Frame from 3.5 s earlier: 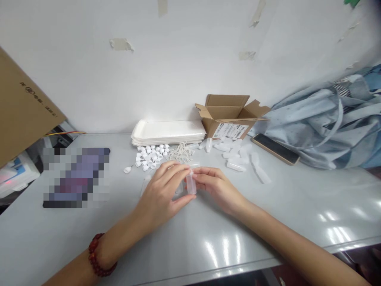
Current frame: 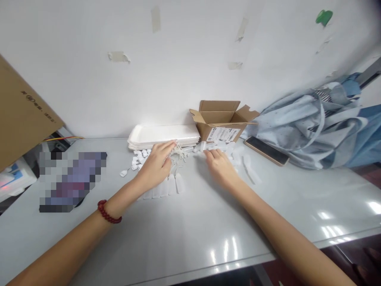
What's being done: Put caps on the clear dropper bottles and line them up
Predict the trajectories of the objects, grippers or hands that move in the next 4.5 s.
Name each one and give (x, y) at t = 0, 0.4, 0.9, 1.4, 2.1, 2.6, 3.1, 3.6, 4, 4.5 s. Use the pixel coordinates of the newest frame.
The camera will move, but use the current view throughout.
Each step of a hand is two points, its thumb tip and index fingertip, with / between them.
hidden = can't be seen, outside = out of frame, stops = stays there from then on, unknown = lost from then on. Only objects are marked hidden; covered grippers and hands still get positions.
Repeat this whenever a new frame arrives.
clear dropper bottle: (207, 154) (191, 163) (181, 173) (180, 175) (180, 176) (180, 177) (182, 174) (182, 172) (182, 177) (183, 175)
left hand: (169, 157)/(180, 144) (159, 160)/(169, 147) (164, 175)/(178, 170) (167, 176)/(178, 170) (174, 176)/(180, 170) (173, 176)/(176, 176) (175, 179)/(182, 174) (176, 178)/(182, 176) (179, 174)/(178, 175) (182, 175)/(185, 176)
right hand: (209, 159)/(203, 155) (196, 170)/(191, 156) (188, 184)/(182, 162) (188, 185)/(181, 170) (188, 185)/(181, 171) (187, 186)/(180, 172) (186, 181)/(184, 170) (186, 179)/(184, 169) (186, 185)/(183, 174) (185, 183)/(182, 174)

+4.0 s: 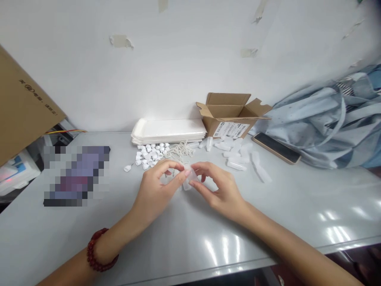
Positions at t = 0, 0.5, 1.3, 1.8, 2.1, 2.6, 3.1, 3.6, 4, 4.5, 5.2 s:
clear dropper bottle: (190, 174) (192, 173) (193, 176) (194, 175) (195, 175) (196, 175) (194, 174) (198, 177) (196, 180) (193, 179) (191, 178)
left hand: (187, 171)/(186, 172) (191, 172)/(193, 173) (189, 172)/(189, 173) (194, 174)/(192, 175) (191, 174)/(194, 174) (193, 178)/(195, 176) (193, 177)/(192, 174) (191, 182)/(196, 163) (197, 184)/(199, 167) (192, 186)/(195, 165) (190, 190)/(190, 167)
right hand: (194, 183)/(191, 171) (193, 180)/(190, 171) (190, 185)/(193, 175) (190, 184)/(195, 174) (190, 184)/(195, 175) (195, 181)/(191, 173) (191, 183)/(194, 174) (194, 174)/(196, 171) (193, 171)/(192, 173) (197, 175)/(193, 175) (196, 176)/(192, 175)

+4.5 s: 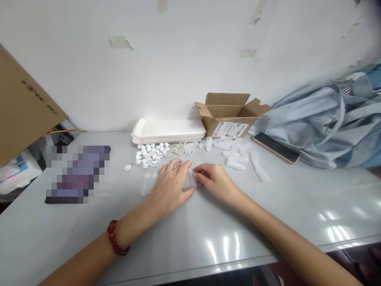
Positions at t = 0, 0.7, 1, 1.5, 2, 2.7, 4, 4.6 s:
clear dropper bottle: (236, 165) (236, 165) (236, 165) (236, 165) (235, 166) (235, 165) (207, 156) (200, 156)
left hand: (191, 186)/(193, 165) (189, 189)/(189, 166) (189, 190)/(189, 167) (188, 176)/(186, 165) (171, 158)/(179, 158) (175, 155)/(185, 156) (170, 160)/(184, 155) (169, 167)/(186, 159)
right hand: (196, 174)/(192, 175) (195, 176)/(191, 175) (195, 175)/(192, 174) (211, 165)/(205, 162) (235, 165)/(230, 163) (231, 164)/(228, 164) (208, 159)/(213, 156) (206, 160)/(211, 158)

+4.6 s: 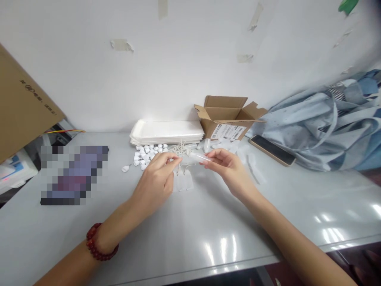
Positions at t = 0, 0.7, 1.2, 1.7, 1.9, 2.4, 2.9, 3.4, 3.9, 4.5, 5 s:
clear dropper bottle: (197, 158) (195, 159) (194, 164) (190, 172) (190, 175) (195, 169) (194, 169) (196, 169) (197, 170) (198, 176) (193, 173)
left hand: (167, 168)/(184, 161) (168, 169)/(187, 163) (175, 168)/(185, 166) (182, 169)/(183, 167) (183, 171)/(185, 169) (185, 180)/(199, 174) (184, 176)/(194, 167) (186, 178)/(195, 165) (186, 178)/(196, 168) (191, 172)/(188, 176) (187, 172)/(188, 169)
right hand: (203, 162)/(209, 160) (203, 163)/(208, 161) (199, 168)/(205, 165) (195, 178)/(198, 169) (192, 184)/(188, 166) (194, 173)/(197, 164) (194, 175)/(196, 166) (195, 174)/(197, 165) (195, 172)/(199, 164) (192, 179)/(196, 171) (192, 178)/(192, 170)

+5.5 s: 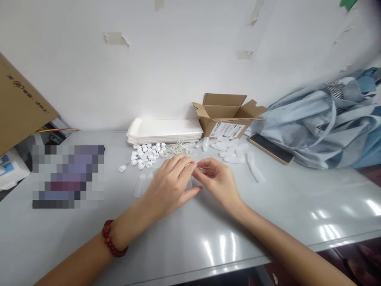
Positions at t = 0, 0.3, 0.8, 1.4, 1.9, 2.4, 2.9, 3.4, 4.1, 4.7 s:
clear dropper bottle: (205, 144) (205, 144) (205, 144) (205, 144) (206, 144) (206, 144) (213, 145) (219, 156) (205, 158) (194, 164)
left hand: (198, 185)/(199, 168) (196, 183)/(198, 164) (194, 185)/(196, 168) (196, 188)/(195, 172) (173, 156)/(171, 151) (176, 159)/(175, 152) (169, 153)/(166, 137) (169, 159)/(167, 146) (176, 168)/(179, 144) (188, 179)/(196, 157)
right hand: (192, 170)/(196, 169) (199, 168)/(196, 169) (200, 173)/(192, 173) (199, 174)/(193, 172) (206, 152)/(202, 146) (204, 153)/(200, 147) (214, 151)/(210, 144) (214, 158)/(212, 154) (202, 162)/(202, 159) (193, 171)/(191, 159)

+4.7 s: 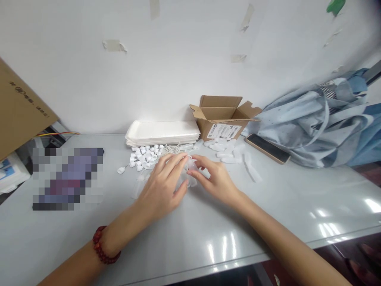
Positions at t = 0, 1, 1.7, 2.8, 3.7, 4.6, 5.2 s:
clear dropper bottle: (190, 164) (195, 161) (197, 169) (196, 175) stops
clear dropper bottle: (188, 147) (188, 147) (188, 147) (188, 147) (188, 147) (184, 148) (191, 158)
left hand: (185, 179)/(192, 158) (186, 184)/(198, 164) (195, 180)/(198, 164) (196, 183)/(198, 170) (169, 158)/(175, 149) (161, 152)/(165, 130) (160, 154)/(167, 144)
right hand: (190, 171)/(188, 159) (194, 164)/(194, 158) (195, 167)/(193, 168) (199, 172)/(195, 173) (208, 159)/(203, 158) (192, 150)/(184, 151) (196, 161)/(193, 155)

